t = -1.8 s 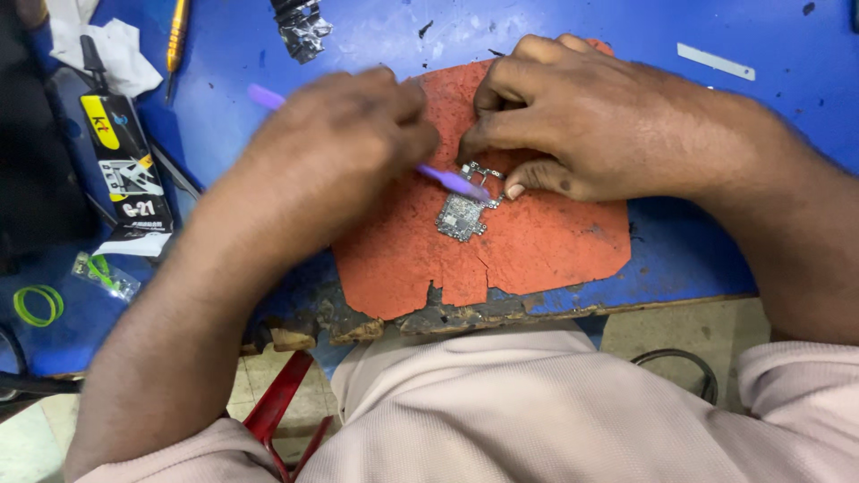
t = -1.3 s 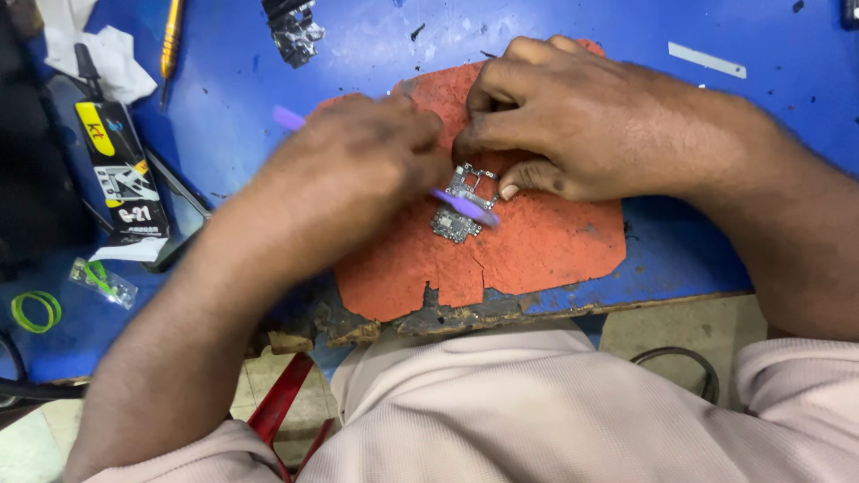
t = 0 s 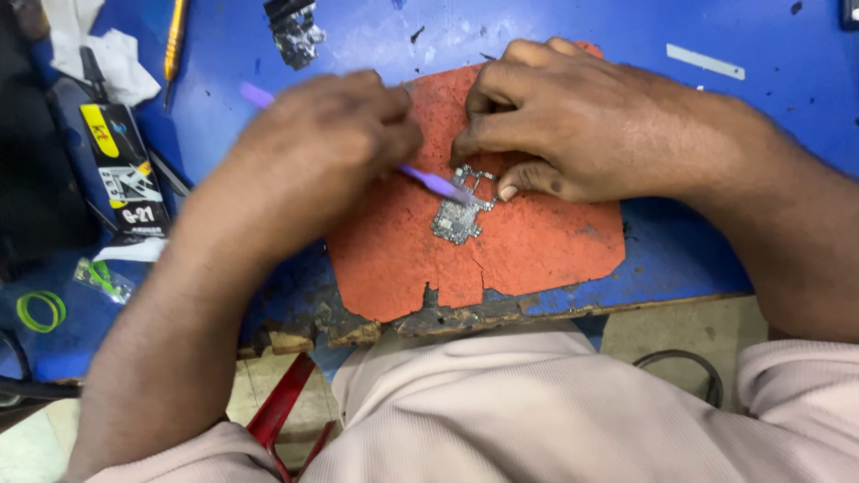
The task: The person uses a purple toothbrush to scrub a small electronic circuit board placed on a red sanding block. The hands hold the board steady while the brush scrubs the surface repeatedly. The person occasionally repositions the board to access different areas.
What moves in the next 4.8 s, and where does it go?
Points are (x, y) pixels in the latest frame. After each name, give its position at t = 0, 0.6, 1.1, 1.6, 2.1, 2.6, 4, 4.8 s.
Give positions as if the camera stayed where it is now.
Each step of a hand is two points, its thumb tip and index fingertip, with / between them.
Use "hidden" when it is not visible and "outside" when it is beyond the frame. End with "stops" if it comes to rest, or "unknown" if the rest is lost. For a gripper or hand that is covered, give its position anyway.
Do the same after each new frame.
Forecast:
purple toothbrush: (420, 176) (430, 190) (421, 174) (443, 205) (414, 177) (443, 204) (432, 206) (418, 203)
left hand: (386, 162)/(397, 155) (401, 176)/(407, 173) (391, 164)/(404, 157) (411, 190)/(417, 187) (387, 169)/(398, 161) (414, 186)/(420, 180) (404, 188)/(410, 182) (399, 193)/(411, 193)

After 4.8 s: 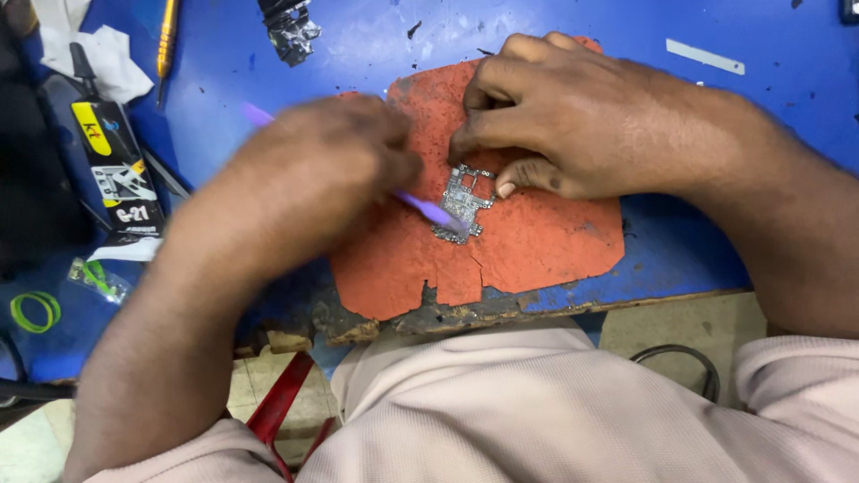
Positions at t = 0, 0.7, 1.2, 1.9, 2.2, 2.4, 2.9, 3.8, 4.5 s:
purple toothbrush: (413, 201) (414, 204) (423, 199) (448, 212) (434, 190) (426, 187) (442, 188) (420, 177) (420, 177)
left hand: (394, 191)/(406, 190) (391, 192)/(403, 194) (395, 184)/(407, 181) (413, 190)/(422, 184) (406, 180)/(411, 177) (398, 173)/(407, 171) (407, 174)/(416, 169) (391, 167)/(398, 164) (391, 168)/(401, 166)

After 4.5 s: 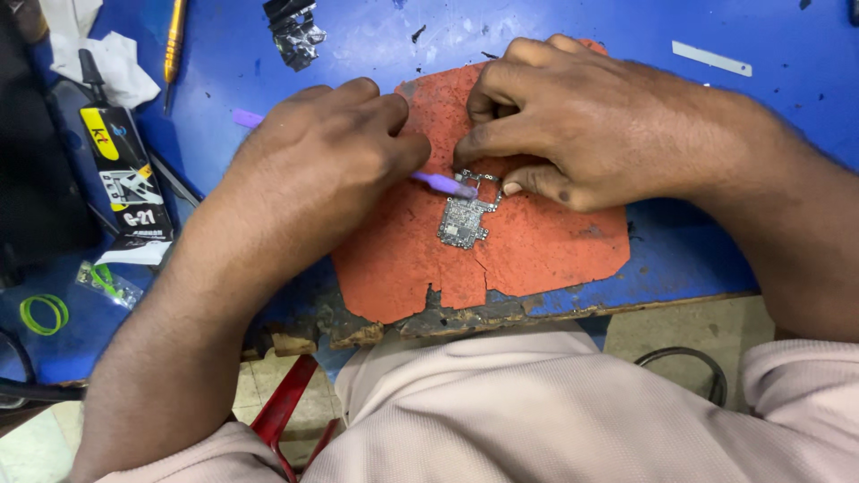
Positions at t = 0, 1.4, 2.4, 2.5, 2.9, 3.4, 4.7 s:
purple toothbrush: (421, 177) (435, 184) (440, 191) (467, 218) (453, 213) (426, 189) (459, 224)
left hand: (392, 168)/(401, 166) (395, 176)/(404, 170) (404, 185)/(411, 182) (426, 205)/(429, 201) (418, 201)/(424, 197) (404, 184)/(417, 178) (418, 215)/(424, 203)

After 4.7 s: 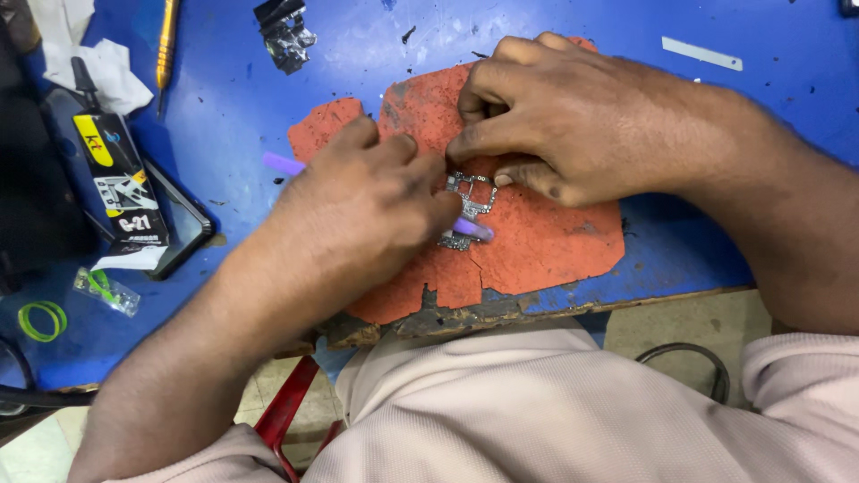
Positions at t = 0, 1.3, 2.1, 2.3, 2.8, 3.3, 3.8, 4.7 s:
purple toothbrush: (456, 224) (461, 177) (485, 122) (470, 143) (479, 149) (481, 147) (477, 149) (459, 147)
small circuit board: (464, 212) (458, 213) (443, 141) (443, 143) stops
left hand: (415, 215)/(421, 203) (444, 206)/(442, 132) (443, 199)/(422, 99) (438, 200)/(425, 102) stops
right hand: (511, 192)/(460, 170) (510, 198)/(489, 183) (542, 103)/(516, 73) (539, 136)/(523, 118) (535, 156)/(520, 136) (545, 144)/(525, 128) (549, 140)/(525, 127) (542, 148)/(516, 132)

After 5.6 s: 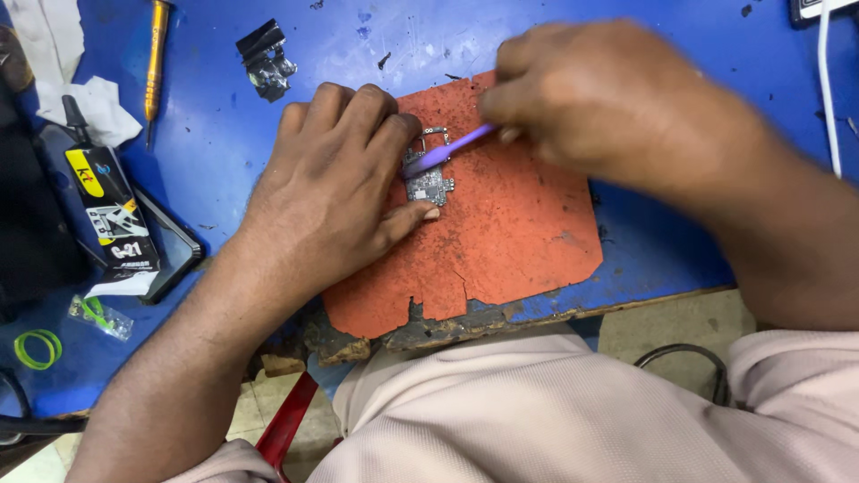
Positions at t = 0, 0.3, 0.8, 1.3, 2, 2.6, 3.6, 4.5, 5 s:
purple toothbrush: (460, 142) (469, 144) (448, 155) (475, 140) (454, 149) (468, 143) (467, 142) (469, 146) (450, 162)
right hand: (527, 134)/(508, 127) (530, 135)/(517, 120) (522, 147)/(500, 147) (541, 123)/(524, 114) (525, 138)/(508, 132) (528, 131)/(511, 119) (539, 133)/(522, 121) (541, 144)/(512, 123) (526, 144)/(486, 128)

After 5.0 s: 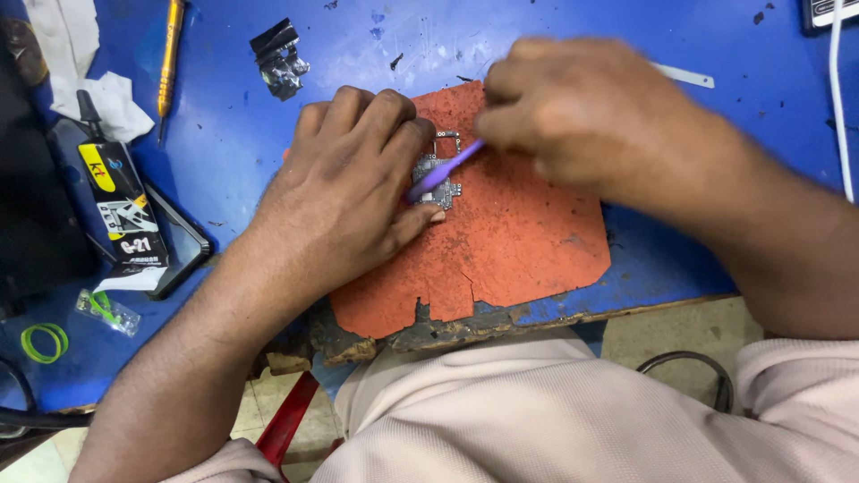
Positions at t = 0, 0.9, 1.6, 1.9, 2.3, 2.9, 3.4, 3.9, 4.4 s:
purple toothbrush: (458, 160) (477, 137) (479, 139) (471, 154) (476, 141) (457, 171) (472, 143) (451, 172) (474, 143)
right hand: (534, 143)/(494, 127) (537, 126)/(507, 113) (536, 129)/(503, 116) (537, 143)/(508, 124) (532, 129)/(511, 119) (524, 153)/(496, 143) (533, 127)/(514, 114) (521, 148)/(500, 141) (537, 133)/(506, 120)

